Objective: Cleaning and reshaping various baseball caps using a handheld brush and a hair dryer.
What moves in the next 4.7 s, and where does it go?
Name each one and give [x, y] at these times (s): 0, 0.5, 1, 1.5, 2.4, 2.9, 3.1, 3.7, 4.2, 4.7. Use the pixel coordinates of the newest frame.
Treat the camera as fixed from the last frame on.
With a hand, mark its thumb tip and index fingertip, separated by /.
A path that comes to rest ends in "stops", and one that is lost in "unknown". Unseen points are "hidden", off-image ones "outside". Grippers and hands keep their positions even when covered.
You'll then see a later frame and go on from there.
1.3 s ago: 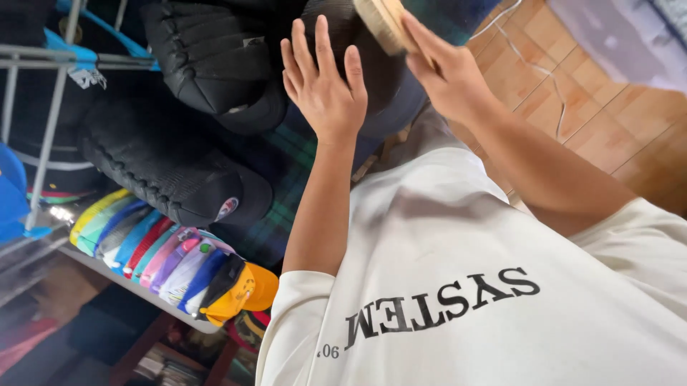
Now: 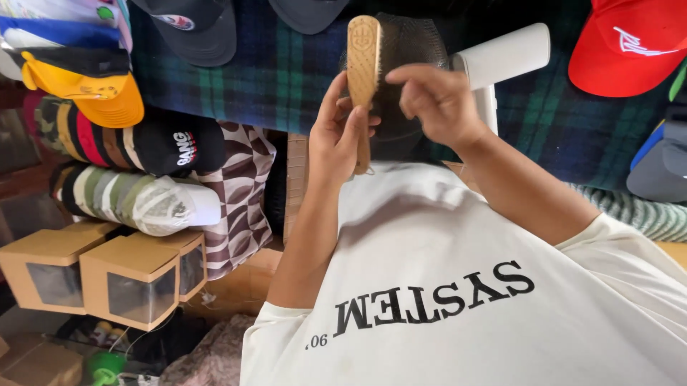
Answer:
wooden brush: [363, 80] [328, 23] [330, 31] [349, 22] [340, 7] [365, 14] [357, 23] [376, 73] [357, 87] [332, 83]
black mesh trucker cap: [403, 75] [385, 84] [377, 78] [373, 75] [364, 73] [379, 85] [383, 89] [386, 96] [390, 91] [383, 90]
left hand: [363, 110]/[347, 75] [336, 62]/[332, 32] [329, 35]/[340, 11] [331, 33]/[348, 10] [339, 45]/[352, 18] [348, 48]/[337, 43] [335, 58]/[336, 29] [349, 106]/[343, 77] [339, 122]/[326, 99] [331, 117]/[320, 95]
right hand: [412, 89]/[393, 77] [442, 72]/[434, 53] [437, 48]/[427, 35] [410, 22]/[405, 9] [430, 12]/outside [454, 23]/outside [433, 34]/outside [372, 112]/[424, 10] [374, 113]/[410, 19] [378, 122]/[407, 22]

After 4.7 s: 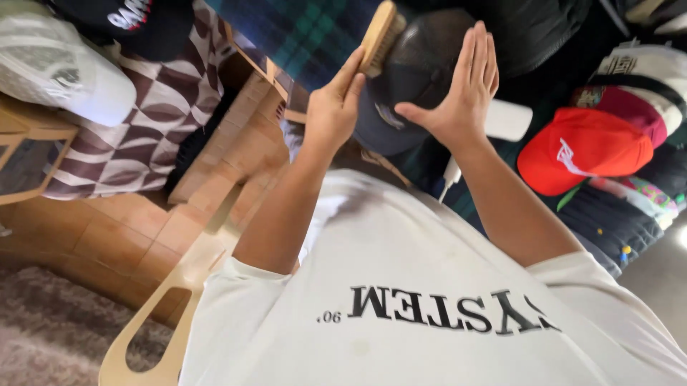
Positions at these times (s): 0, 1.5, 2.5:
wooden brush: [372, 45] [340, 62] [322, 117]
black mesh trucker cap: [416, 80] [411, 93] hidden
left hand: [353, 76]/[352, 50] [345, 89]/[330, 63] [317, 152]/[328, 134]
right hand: [394, 107]/[473, 35] [461, 33]/[460, 25] unknown

